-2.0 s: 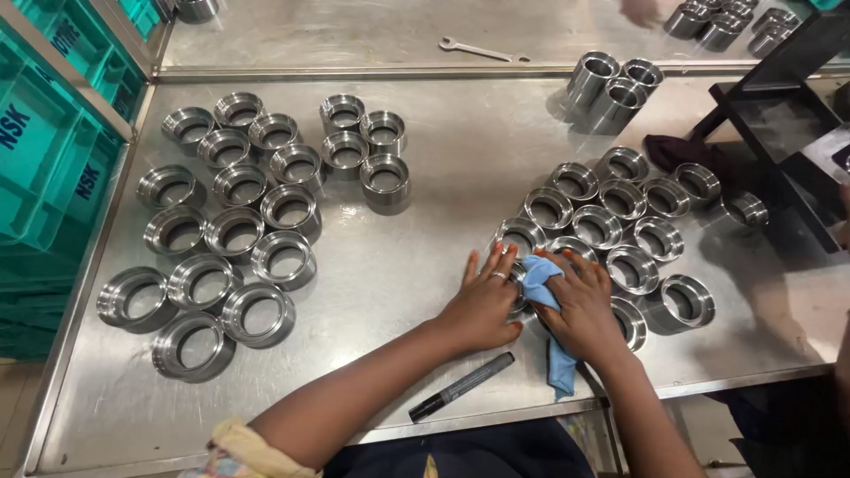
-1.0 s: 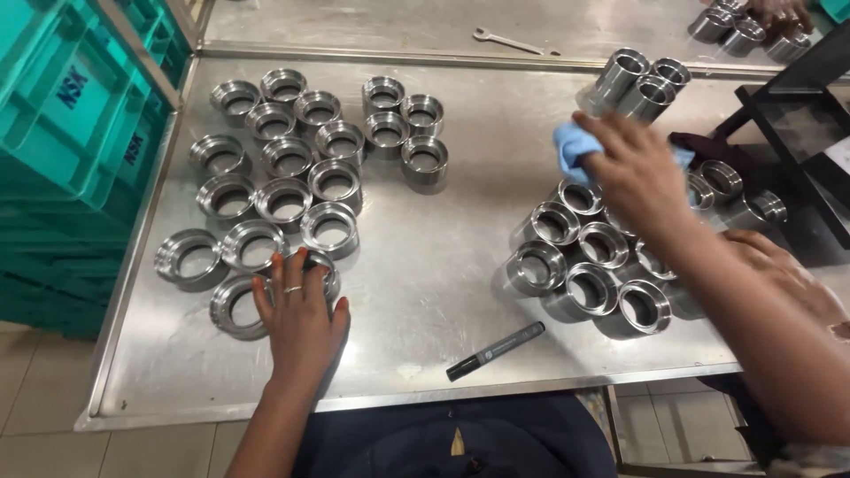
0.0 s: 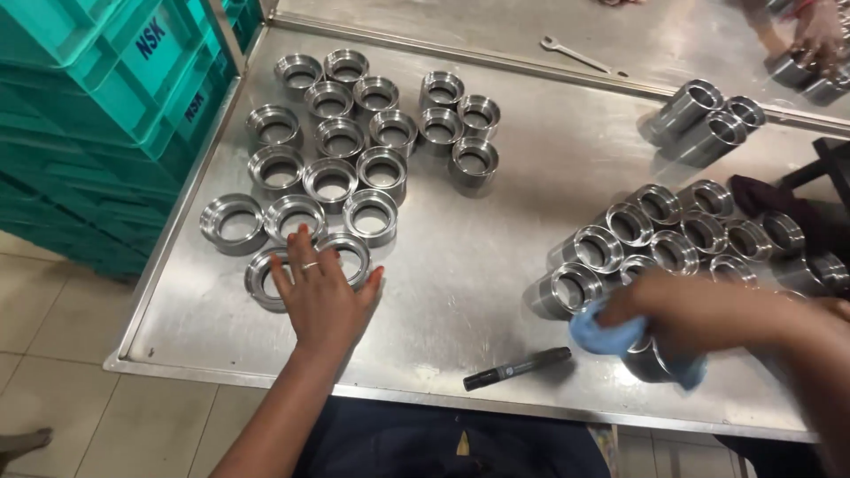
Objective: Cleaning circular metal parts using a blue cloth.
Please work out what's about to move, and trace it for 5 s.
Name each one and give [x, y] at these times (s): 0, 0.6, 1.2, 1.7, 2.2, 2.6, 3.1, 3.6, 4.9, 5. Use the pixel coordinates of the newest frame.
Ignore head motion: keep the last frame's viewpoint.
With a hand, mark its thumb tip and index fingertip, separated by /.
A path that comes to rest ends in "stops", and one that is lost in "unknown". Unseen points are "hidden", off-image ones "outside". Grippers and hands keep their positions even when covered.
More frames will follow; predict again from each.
blue cloth: [611, 332] [495, 347] [520, 303] [551, 372] [532, 432] [594, 322] [587, 328] [522, 446] [543, 379] [545, 336]
steel ring: [340, 262] [413, 295] [513, 340] [495, 340] [532, 351] [499, 302] [521, 272] stops
steel ring: [369, 218] [369, 218] [369, 218] [369, 218] [369, 218] [369, 218] [404, 273] [536, 350] [506, 336] [534, 344]
left hand: [373, 268]/[330, 248] [503, 386]/[496, 327] [509, 396]/[528, 327] [439, 336]/[481, 339] [530, 422]/[548, 367] [495, 335]/[502, 317] [405, 309]/[385, 287] [512, 408]/[525, 360] [443, 354]/[482, 331] [509, 411]/[512, 340]
right hand: [664, 340]/[620, 334] [505, 339]/[509, 316] [501, 339]/[504, 318] [494, 392]/[528, 349] [571, 328]/[499, 335] [556, 352]/[586, 289] [557, 341]/[577, 302] [487, 354]/[479, 354] [500, 414]/[524, 354] [511, 408]/[523, 332]

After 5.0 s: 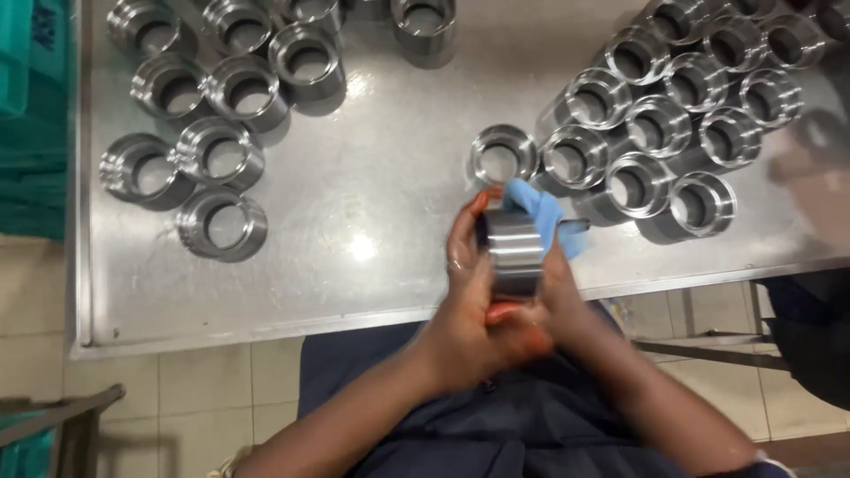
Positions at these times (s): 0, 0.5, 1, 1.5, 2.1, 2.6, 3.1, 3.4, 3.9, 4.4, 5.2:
blue cloth: [542, 219] [509, 292] [543, 217] [527, 213] [526, 231] [495, 231] [493, 243] [506, 239] [512, 253] [446, 226] outside
steel ring: [502, 157] [502, 157] [502, 157] [502, 157] [502, 157] [502, 157] [565, 176] [577, 176] stops
steel ring: [511, 252] [518, 207] [491, 46] [557, 70] [557, 70] [524, 92] [589, 104] [598, 109] [585, 113] stops
steel ring: [424, 27] [424, 27] [424, 27] [424, 27] [424, 27] [424, 27] [424, 27] [424, 27] outside [371, 82] [396, 127]
steel ring: hidden outside outside outside outside outside outside outside outside [316, 51] [342, 103]
left hand: [499, 318]/[500, 235] [504, 283]/[502, 237] [508, 93]/[485, 74] outside outside [542, 115]/[546, 38] [616, 129]/[621, 54] [631, 129]/[630, 62] outside [373, 89]/[364, 27] outside
right hand: [507, 304]/[518, 218] [511, 254]/[489, 201] [510, 230]/[520, 184] [504, 220]/[500, 204] [503, 225]/[500, 209] [478, 241]/[485, 228] [480, 248]/[484, 232] [485, 242]/[494, 231] [498, 263]/[516, 260] [457, 250]/[456, 234] outside

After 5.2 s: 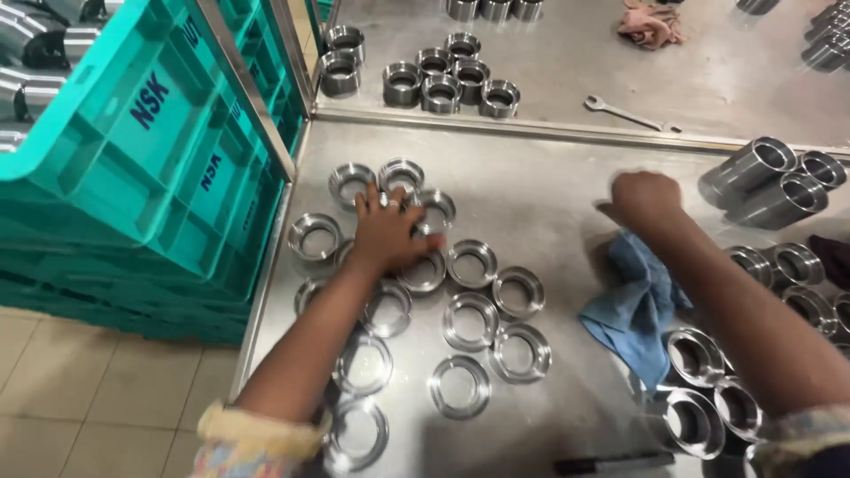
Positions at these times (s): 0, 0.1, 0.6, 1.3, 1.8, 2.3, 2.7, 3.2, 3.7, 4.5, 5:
bunch of steel rings: [465, 88] [465, 88] [454, 71] [451, 89] [480, 192] stops
bunch of steel rings: hidden hidden hidden hidden [484, 68] [490, 73] [503, 65] [374, 163] stops
bunch of steel rings: hidden hidden hidden hidden hidden hidden hidden hidden [513, 54] [492, 46] [492, 55]
left hand: [440, 240]/[421, 209] [439, 256]/[422, 217] [423, 254]/[419, 219] [423, 258]/[416, 226] [447, 287]/[433, 247] [444, 278]/[432, 239] [446, 269]/[434, 230] [448, 267]/[433, 227] [450, 271]/[433, 230] [450, 264]/[437, 223] [447, 262]/[436, 223]
right hand: [587, 208]/[608, 201] [538, 157]/[552, 140] [446, 87]/[438, 51] [467, 108]/[445, 97] [511, 129]/[497, 125] [481, 94]/[483, 63] [506, 79]/[491, 57] [396, 169]/[363, 178] [521, 58]/[536, 35] [510, 57]/[486, 36] [518, 69]/[491, 59]

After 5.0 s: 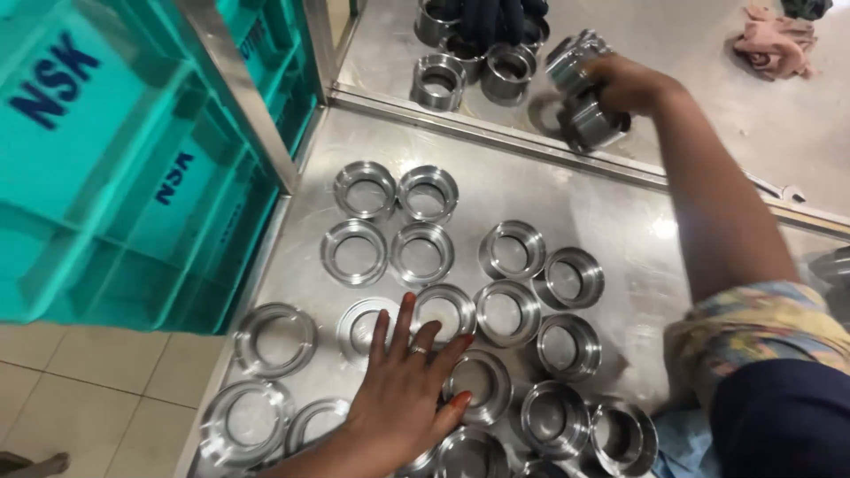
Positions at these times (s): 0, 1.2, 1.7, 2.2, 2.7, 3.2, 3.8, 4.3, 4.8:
bunch of steel rings: [587, 93] [602, 252] stops
bunch of steel rings: [478, 66] [499, 75] [452, 54] [441, 56] [519, 34] [522, 183] [509, 190] stops
steel ring: hidden [394, 5] [394, 5] [394, 5] [394, 5] [394, 5] outside [398, 133] [402, 116]
left hand: [467, 395]/[462, 330] [470, 404]/[458, 327] [477, 393]/[460, 317] [476, 389]/[459, 314] [481, 384]/[466, 306] [478, 388]/[458, 307] [478, 370]/[463, 303] [463, 385]/[454, 310] [450, 377]/[455, 312]
right hand: [605, 101]/[573, 77] [532, 91]/[499, 52] [476, 58]/[457, 25] [464, 75]/[409, 64] [522, 55]/[492, 33] [538, 211]/[496, 197] [419, 36]/outside [407, 155]/[404, 133] [396, 171]/[401, 140]

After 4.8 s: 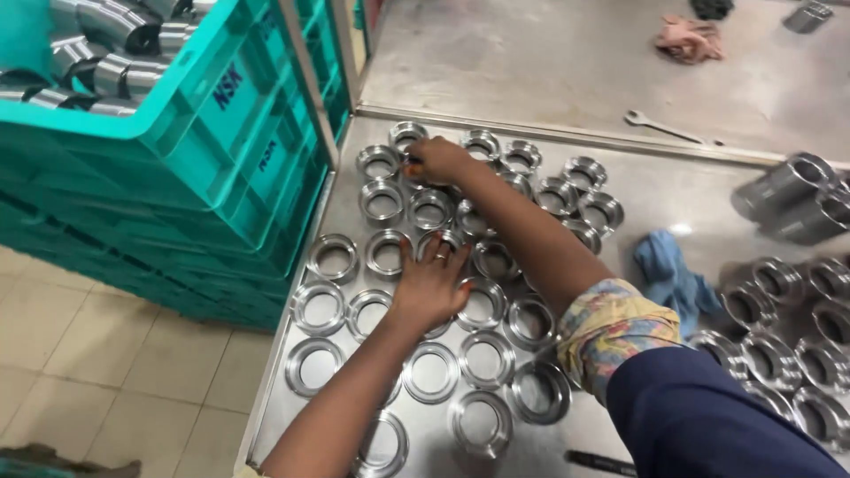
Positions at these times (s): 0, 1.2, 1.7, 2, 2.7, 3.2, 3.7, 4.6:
blue cloth: [671, 279] [625, 443] outside outside [740, 387] [783, 373] [751, 309] [824, 432]
steel ring: [409, 139] [426, 138] stops
left hand: [468, 288]/[464, 245] outside/[639, 425] outside outside [654, 416]/[662, 408] [636, 422]/[641, 413] [641, 429]/[645, 424] [639, 443]/[644, 435]
right hand: [410, 169]/[410, 151] [640, 463]/[622, 441] outside outside [677, 374]/[697, 352] [720, 349]/[755, 336] [730, 292]/[732, 273] [774, 426]/[819, 425]

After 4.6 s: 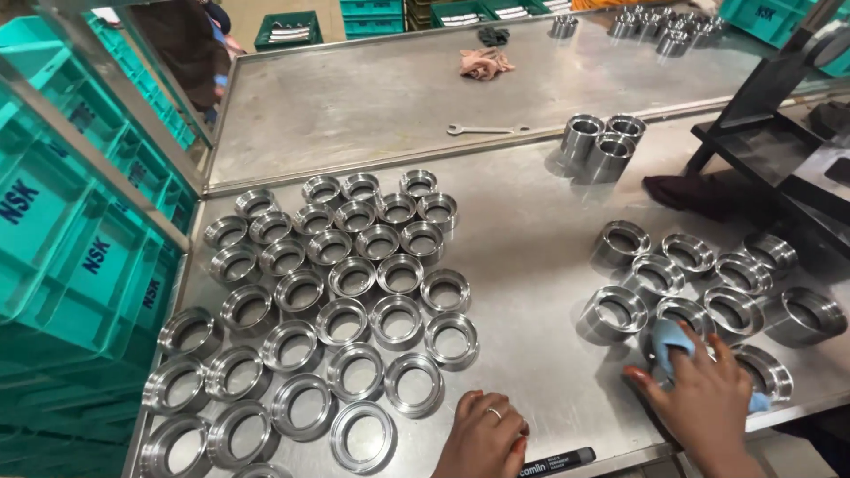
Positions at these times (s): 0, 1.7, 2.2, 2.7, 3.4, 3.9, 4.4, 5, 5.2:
blue cloth: [684, 352] [636, 317] [561, 317] [599, 333] [500, 378] [505, 383] [513, 344] [535, 431] [572, 457]
steel ring: [452, 340] [452, 340] [452, 340] [452, 340] [485, 363] [478, 378] [463, 360] [502, 341] [518, 363]
right hand: [640, 366]/[673, 348] [589, 328]/[619, 309] [543, 342]/[566, 318] [611, 322]/[579, 301] [504, 379]/[506, 339] [469, 362]/[472, 340] [495, 355]/[492, 341] [553, 322]/[499, 323] [571, 321]/[513, 353]

